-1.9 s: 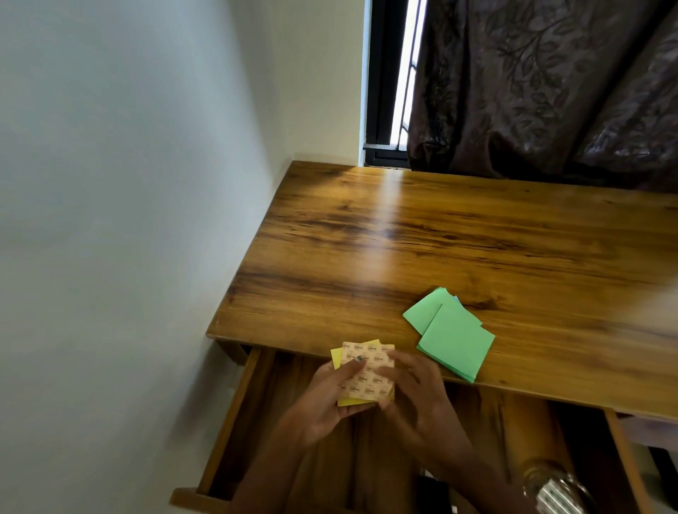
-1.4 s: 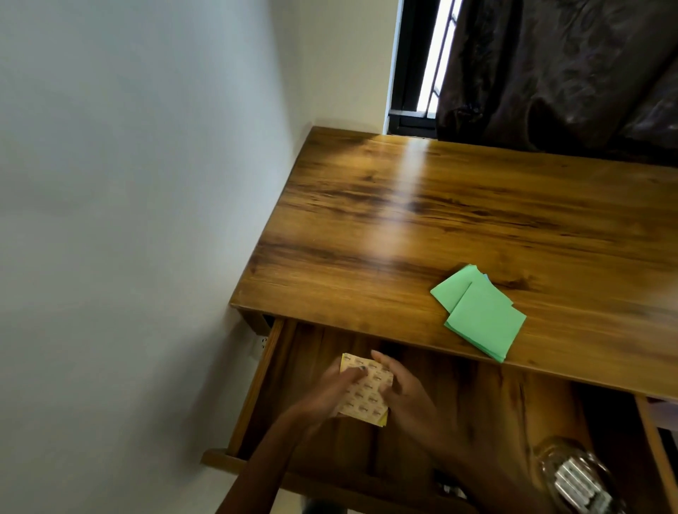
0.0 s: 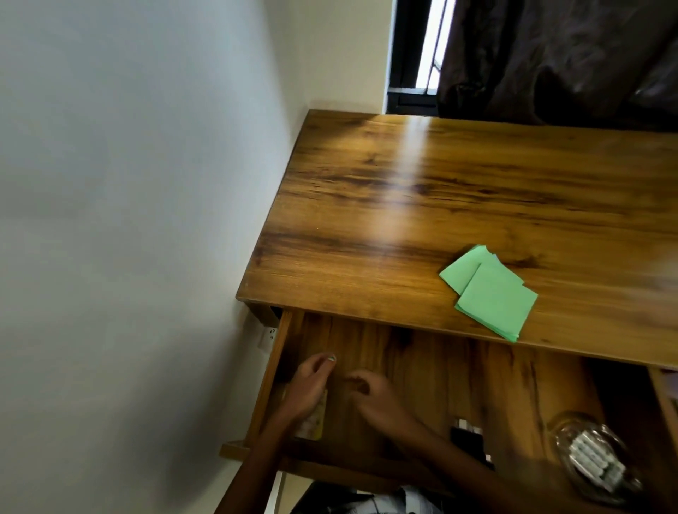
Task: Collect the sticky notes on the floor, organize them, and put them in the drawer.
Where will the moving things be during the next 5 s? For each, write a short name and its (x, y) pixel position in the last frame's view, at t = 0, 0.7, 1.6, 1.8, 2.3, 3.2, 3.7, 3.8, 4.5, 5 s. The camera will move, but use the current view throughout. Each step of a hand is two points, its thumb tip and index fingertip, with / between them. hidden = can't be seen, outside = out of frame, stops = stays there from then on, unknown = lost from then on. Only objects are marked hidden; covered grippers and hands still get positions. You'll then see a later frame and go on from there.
green sticky note pad: (497, 301) (490, 290) (455, 302) (431, 315) (421, 324) hidden hidden hidden hidden hidden
green sticky notes: (464, 268) (464, 268) (464, 268) (464, 268) (477, 285) (417, 321) (421, 323) (420, 322) (399, 298) (398, 298)
blue sticky note: hidden hidden (543, 302) (543, 302) (543, 302) (543, 302) (501, 296) (503, 295) (439, 331) (439, 330)
blue sticky note: hidden hidden hidden hidden hidden (541, 267) (541, 267) (541, 267) (541, 267) (519, 283)
left hand: (332, 355)/(338, 349) (434, 332)/(454, 337) (438, 282)/(474, 307) (424, 304)/(423, 306) (416, 311)/(416, 312) (416, 304)/(420, 304) (420, 310)/(419, 308) stops
right hand: (349, 386)/(339, 371) (478, 327)/(498, 305) (486, 322)/(474, 312) (473, 316)/(460, 318) (494, 291)/(516, 259) (455, 307)/(460, 296) (504, 304)/(532, 279) (515, 293)/(521, 278) (462, 294)/(463, 284) (482, 299)/(506, 280)

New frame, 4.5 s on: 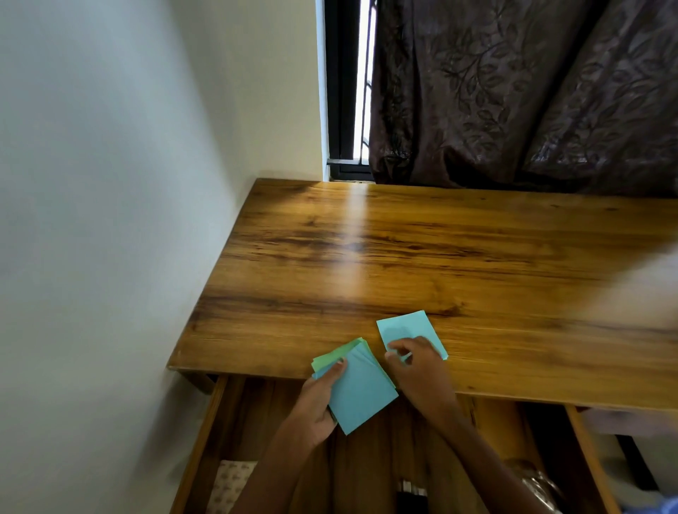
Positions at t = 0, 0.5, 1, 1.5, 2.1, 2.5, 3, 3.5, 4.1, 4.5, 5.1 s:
yellow patterned sticky note pad: (230, 485) (230, 485) (230, 485) (230, 485) (230, 485) (230, 485) (230, 485) (230, 485) (239, 503) stops
blue sticky note: (358, 389) (360, 388) (360, 385) (351, 419) hidden hidden hidden hidden hidden hidden hidden
blue sticky note: (410, 331) (409, 340) (409, 324) (367, 385) (387, 336) (389, 337) (390, 338) (338, 430) (326, 483) (311, 487) (310, 492)
left hand: (351, 365)/(351, 370) (354, 364)/(349, 369) (354, 362)/(351, 367) (368, 366)/(354, 361) (373, 308)/(370, 309) (370, 312)/(370, 308) (374, 310)/(375, 312) (312, 390)/(336, 390) (251, 450)/(262, 445) (253, 456)/(262, 449) (242, 476)/(251, 461)
right hand: (388, 348)/(391, 337) (413, 351)/(435, 330) (429, 318)/(427, 321) (374, 360)/(385, 347) (387, 343)/(392, 322) (397, 314)/(396, 311) (399, 315)/(395, 308) (360, 415)/(362, 390) (343, 473)/(349, 453) (326, 479)/(334, 458) (325, 485)/(334, 462)

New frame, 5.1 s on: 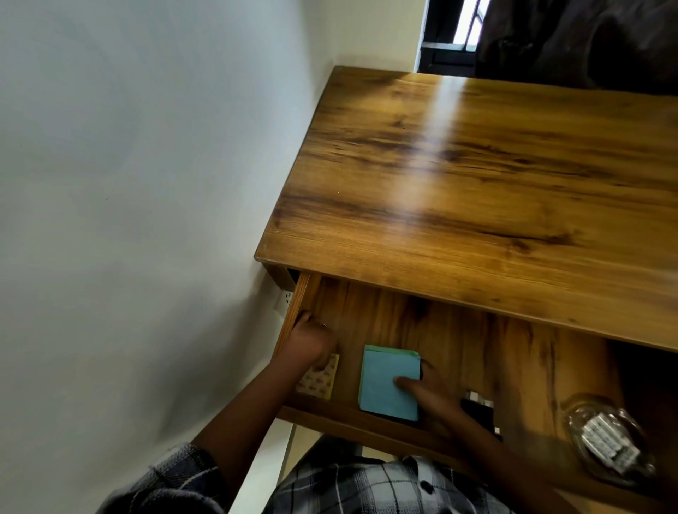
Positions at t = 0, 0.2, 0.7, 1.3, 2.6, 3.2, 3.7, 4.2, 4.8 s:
blue sticky note: (389, 384) (384, 380) (352, 366) (345, 373) (344, 373) (347, 350) hidden hidden hidden
wooden desk drawer: (466, 382) (466, 382) (466, 382) (466, 382) (466, 382) (476, 385) (486, 361) (477, 325) (478, 322)
left hand: (320, 360)/(325, 350) (327, 361)/(331, 348) (327, 362)/(334, 347) (315, 348)/(327, 334) (326, 349)/(334, 335) (406, 456)/(394, 366) (416, 386)/(403, 307) (432, 318)/(439, 268) (431, 305)/(442, 271)
right hand: (395, 381)/(402, 364) (388, 377)/(398, 359) (351, 365)/(361, 343) (359, 363)/(345, 350) (347, 367)/(349, 332) (377, 459)/(390, 384) (400, 393)/(422, 318) (484, 335)/(477, 289) (482, 326)/(476, 290)

